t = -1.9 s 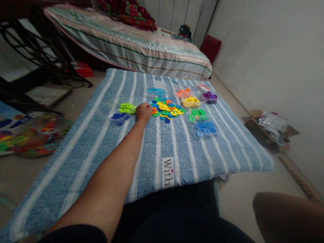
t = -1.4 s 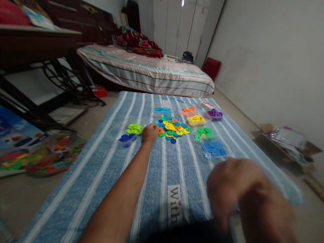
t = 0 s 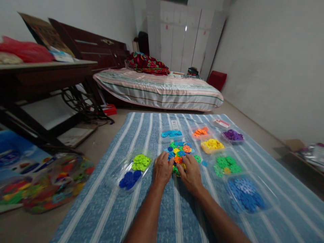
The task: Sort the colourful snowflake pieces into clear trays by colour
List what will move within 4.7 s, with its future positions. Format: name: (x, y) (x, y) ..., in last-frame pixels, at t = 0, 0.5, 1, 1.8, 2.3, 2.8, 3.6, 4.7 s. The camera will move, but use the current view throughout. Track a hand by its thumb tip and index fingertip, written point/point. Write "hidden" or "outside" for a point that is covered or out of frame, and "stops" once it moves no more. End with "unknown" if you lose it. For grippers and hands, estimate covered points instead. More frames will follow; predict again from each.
pile of mixed snowflake pieces: (180, 155) (179, 153) (180, 157) (182, 162) stops
small light blue snowflake piece: (205, 163) (205, 163) (201, 169) (194, 179) (195, 181) (191, 170) (184, 152) hidden
large yellow snowflake piece: hidden (182, 183) (182, 186) (182, 193) stops
right hand: (179, 163)/(181, 157) (179, 160)/(181, 157) (184, 174)/(186, 165) (196, 188)/(192, 185) (196, 185)/(194, 179) (201, 184)/(195, 182) (186, 153)/(183, 154) (192, 175)/(191, 173)

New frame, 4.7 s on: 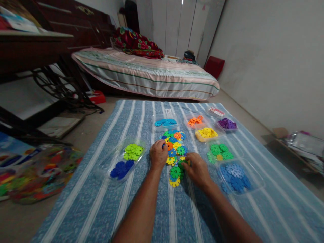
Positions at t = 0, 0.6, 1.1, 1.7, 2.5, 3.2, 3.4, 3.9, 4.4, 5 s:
large green snowflake piece: (186, 163) (219, 146) hidden hidden hidden hidden hidden hidden hidden hidden
small yellow snowflake piece: (219, 157) (219, 157) (219, 145) (219, 131) hidden hidden hidden hidden hidden hidden
large yellow snowflake piece: (186, 160) (186, 160) (186, 160) (186, 160) (186, 162) (197, 149) (207, 133) hidden hidden hidden
large yellow snowflake piece: hidden hidden hidden hidden hidden (188, 168) (188, 168) (188, 167) (190, 161) hidden
right hand: (184, 163)/(184, 162) (224, 143)/(223, 140) (219, 158)/(222, 156) (218, 131)/(220, 132) (191, 166)/(189, 167) (199, 148)/(200, 151) (207, 137)/(206, 134) (187, 170)/(188, 169) (192, 160)/(193, 163) (187, 168)/(186, 166)

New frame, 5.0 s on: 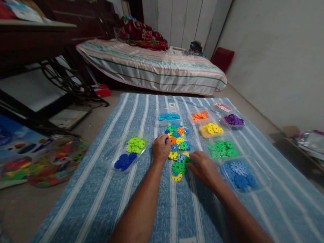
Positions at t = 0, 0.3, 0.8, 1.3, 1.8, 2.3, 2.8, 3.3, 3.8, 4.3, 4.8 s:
large green snowflake piece: (185, 161) (187, 162) (198, 157) (218, 154) hidden hidden hidden hidden hidden hidden hidden
large green snowflake piece: (178, 168) (178, 168) (178, 168) (178, 168) (176, 169) (181, 169) (230, 147) hidden hidden hidden hidden
large green snowflake piece: hidden hidden hidden hidden hidden hidden (179, 169) (179, 169) (177, 170) (186, 170) (219, 153)
right hand: (189, 163)/(188, 161) (187, 166)/(186, 163) (202, 156)/(202, 158) (213, 152)/(212, 151) (176, 174)/(176, 163) (183, 171)/(182, 173) (226, 143)/(225, 146) (185, 168)/(180, 163) (179, 175)/(175, 167) (189, 169)/(187, 171) (213, 151)/(211, 151)

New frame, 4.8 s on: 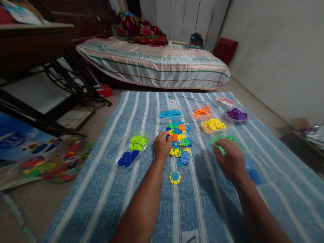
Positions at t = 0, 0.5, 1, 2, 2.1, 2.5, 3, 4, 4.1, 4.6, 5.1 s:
small light blue snowflake piece: (175, 176) (175, 176) (177, 175) (176, 131) (176, 115) hidden hidden hidden hidden hidden hidden
large blue snowflake piece: (184, 158) (184, 158) (184, 158) (184, 158) (184, 158) (184, 158) (185, 158) (237, 160) (237, 162) hidden hidden
right hand: (214, 146)/(212, 146) (175, 178)/(174, 173) (178, 177)/(177, 177) (180, 132)/(180, 134) (179, 115)/(179, 116) (177, 147)/(175, 148) (184, 162)/(182, 154) (235, 156)/(236, 159) (235, 157)/(236, 159) (187, 158)/(187, 154) (188, 157)/(189, 153)

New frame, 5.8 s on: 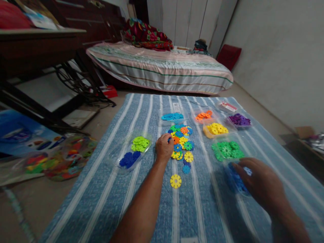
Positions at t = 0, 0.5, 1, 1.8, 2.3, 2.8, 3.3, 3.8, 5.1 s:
small light blue snowflake piece: (186, 169) (186, 169) (186, 167) (183, 136) hidden hidden hidden hidden hidden
large yellow snowflake piece: (189, 157) (189, 157) (189, 157) (189, 157) (188, 156) (190, 154) (213, 131) hidden hidden
right hand: (234, 165)/(235, 169) (193, 172)/(190, 170) (188, 172)/(186, 172) (185, 137)/(184, 138) (186, 159)/(188, 156) (195, 151)/(194, 153) (209, 131)/(209, 130) (188, 155)/(190, 156) (191, 154)/(190, 157)

